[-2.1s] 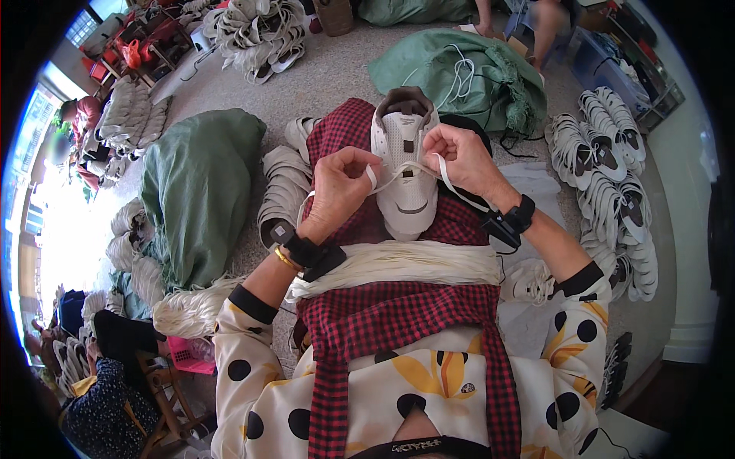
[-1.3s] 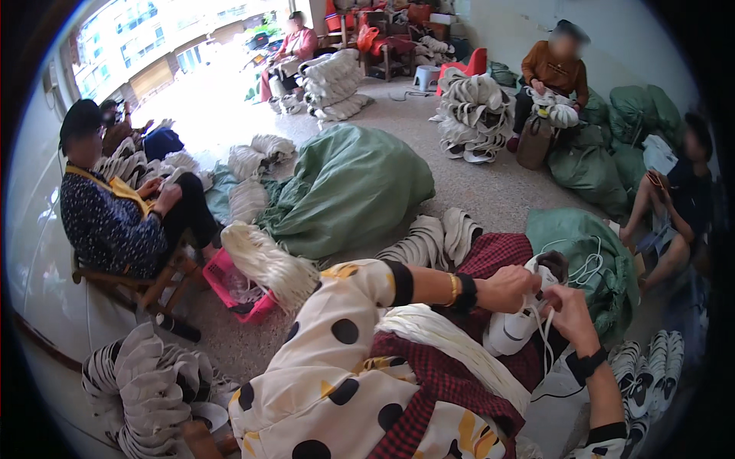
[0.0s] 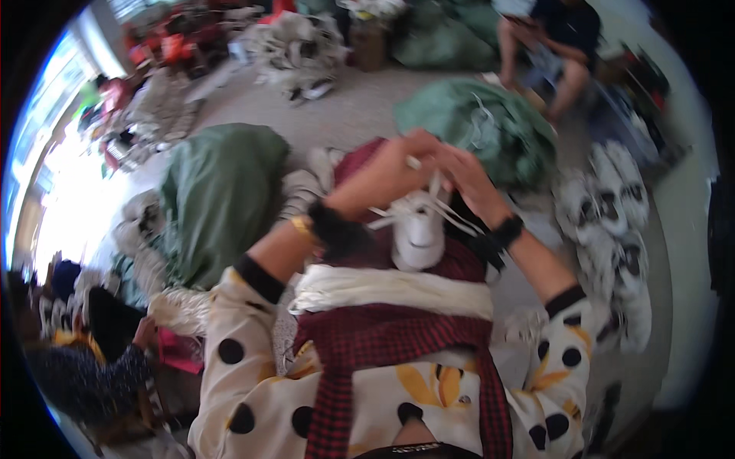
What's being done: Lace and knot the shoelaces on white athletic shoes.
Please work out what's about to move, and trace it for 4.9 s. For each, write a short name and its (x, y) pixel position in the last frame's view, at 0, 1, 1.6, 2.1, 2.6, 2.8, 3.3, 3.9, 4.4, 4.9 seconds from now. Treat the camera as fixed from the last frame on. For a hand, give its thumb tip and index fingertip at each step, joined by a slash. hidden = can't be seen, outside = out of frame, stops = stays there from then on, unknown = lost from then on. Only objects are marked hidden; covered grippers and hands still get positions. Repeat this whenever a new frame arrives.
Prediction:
white athletic shoe: (419, 218) (431, 208) (421, 193) (427, 198) (418, 212) (415, 210) (414, 201) (415, 205) (418, 204) (421, 201)
white shoelace: (420, 202) (447, 199) (398, 210) (459, 218) (445, 213) (421, 200) (415, 191) (420, 193) (421, 199) (431, 199)
left hand: (441, 162)/(444, 165) (443, 172)/(441, 178) (442, 233)/(449, 220) (453, 195)/(453, 191) (440, 209)/(446, 202) (408, 191)/(413, 185) (302, 145)/(296, 139) (417, 191)/(414, 191) (392, 193)/(396, 185) (416, 209)/(412, 203)
right hand: (443, 152)/(431, 159) (469, 164)/(470, 161) (464, 173)/(460, 169) (470, 181)/(467, 176) (425, 200)/(421, 181) (420, 186)/(417, 178) (512, 176)/(512, 172) (438, 205)/(432, 193) (467, 183)/(468, 178) (459, 185)/(460, 181)

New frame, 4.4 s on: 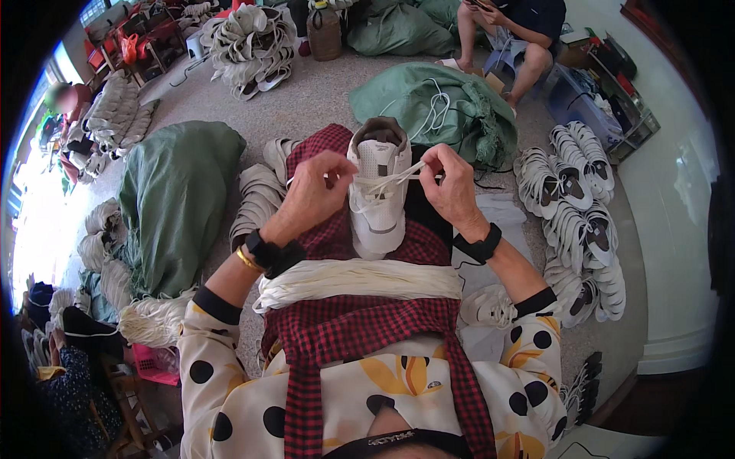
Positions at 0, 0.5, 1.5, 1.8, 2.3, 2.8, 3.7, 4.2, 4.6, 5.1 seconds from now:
left hand: (350, 179)/(353, 171) (375, 194)/(371, 189) (347, 173)/(340, 174) (273, 160)/(270, 165) (366, 219)/(364, 203) (367, 205)/(355, 194) (356, 196)/(345, 187) (350, 194)/(337, 191) (352, 174)/(346, 163) (337, 168)/(331, 168)
right hand: (427, 165)/(428, 160) (419, 167)/(420, 163) (428, 170)/(424, 165) (407, 184)/(405, 179) (394, 182)/(397, 176) (394, 169)/(392, 165) (398, 182)/(408, 178) (399, 174)/(408, 183) (449, 162)/(451, 169) (402, 169)/(416, 175)

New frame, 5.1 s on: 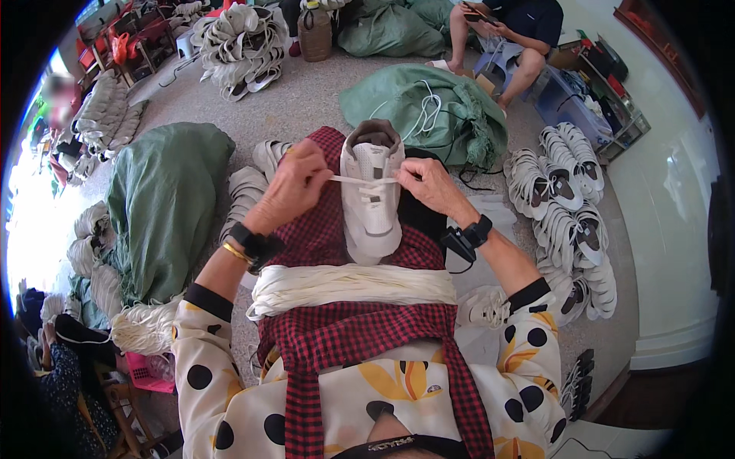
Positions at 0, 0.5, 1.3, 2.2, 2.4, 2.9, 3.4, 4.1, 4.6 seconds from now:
white shoelace: (373, 182) (372, 189) (372, 189) (371, 188) (368, 189) (391, 195) (381, 192) (368, 196) (369, 198)
left hand: (330, 174)/(324, 174) (353, 166)/(347, 151) (363, 168)/(360, 147) (333, 183)/(330, 171) (242, 166)/(254, 156) (59, 171)/(62, 152) (167, 163)/(167, 146) (338, 183)/(337, 180) (343, 188)/(341, 185)
right hand: (395, 175)/(409, 180) (375, 157)/(387, 149) (375, 147)/(377, 155) (401, 191)/(406, 179) (448, 185)/(444, 178) (624, 190)/(620, 177) (513, 195)/(509, 190) (387, 185)/(389, 173) (383, 172)/(374, 163)

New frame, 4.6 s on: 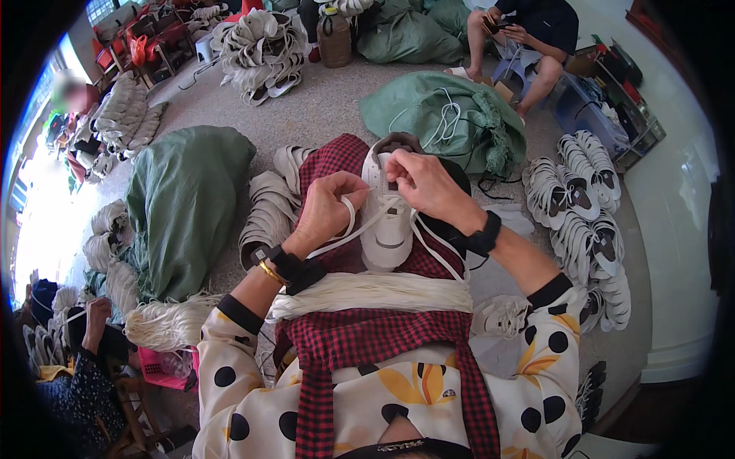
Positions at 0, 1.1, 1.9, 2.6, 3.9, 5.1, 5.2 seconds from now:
white shoelace: (389, 203) (390, 202) (393, 198) (391, 198) (392, 198) (407, 208) (407, 208)
left hand: (364, 193)/(362, 190) (357, 191)/(361, 168) (380, 176)/(387, 184) (374, 184)/(372, 179) (377, 174)/(386, 133) (401, 186)/(403, 185) (402, 187)/(403, 184)
right hand: (404, 178)/(395, 169) (400, 172)/(398, 167) (398, 163)/(400, 144) (389, 164)/(387, 163) (412, 177)/(414, 146) (426, 192)/(423, 173) (422, 198)/(418, 176)

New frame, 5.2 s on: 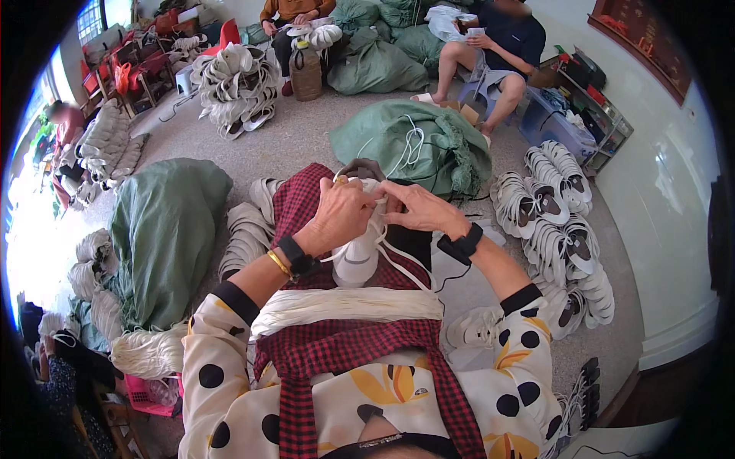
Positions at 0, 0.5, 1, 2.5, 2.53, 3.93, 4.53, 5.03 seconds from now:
white athletic shoe: (359, 227) (359, 230) (357, 231) (346, 226) (346, 226) (331, 229) (325, 234) (333, 227)
white shoelace: (373, 229) (371, 231) (366, 233) (358, 225) stops
left hand: (367, 210)/(368, 208) (372, 215)/(369, 213) (367, 214)/(364, 212) (356, 192)/(359, 178) (355, 191)/(359, 174) (352, 211)/(363, 182) (355, 213)/(360, 175) (332, 207)/(326, 201)
right hand: (386, 219)/(381, 199) (382, 222)/(384, 207) (382, 216)/(386, 206) (383, 206)/(382, 209) (380, 207)/(380, 209) (371, 211)/(373, 202) (375, 207)/(374, 200) (382, 191)/(378, 186)

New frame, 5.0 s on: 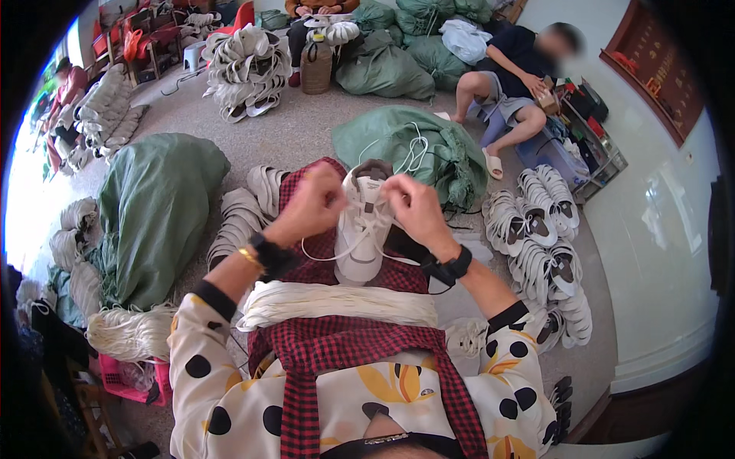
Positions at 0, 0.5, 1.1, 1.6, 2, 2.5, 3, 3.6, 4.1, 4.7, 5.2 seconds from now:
white athletic shoe: (364, 223) (392, 223) (408, 218) (470, 233) stops
white shoelace: (366, 221) (358, 213) (361, 218) (345, 206) stops
left hand: (342, 203)/(336, 196) (180, 167)/(177, 166) (334, 205)/(330, 203) (308, 191)/(312, 163) (316, 194)/(312, 157) (315, 197)/(315, 157) (315, 195)/(313, 155) (457, 97)/(513, 175) (147, 50)/(184, 36) (223, 106)/(258, 102) (241, 117)/(275, 118)
right hand: (393, 193)/(390, 188) (391, 204)/(387, 195) (393, 225)/(395, 217) (401, 213)/(415, 195) (401, 214)/(416, 196) (398, 211)/(411, 195) (398, 211)/(411, 195) (404, 215)/(417, 198) (408, 216)/(420, 199) (401, 214)/(413, 196) (401, 214)/(414, 197)

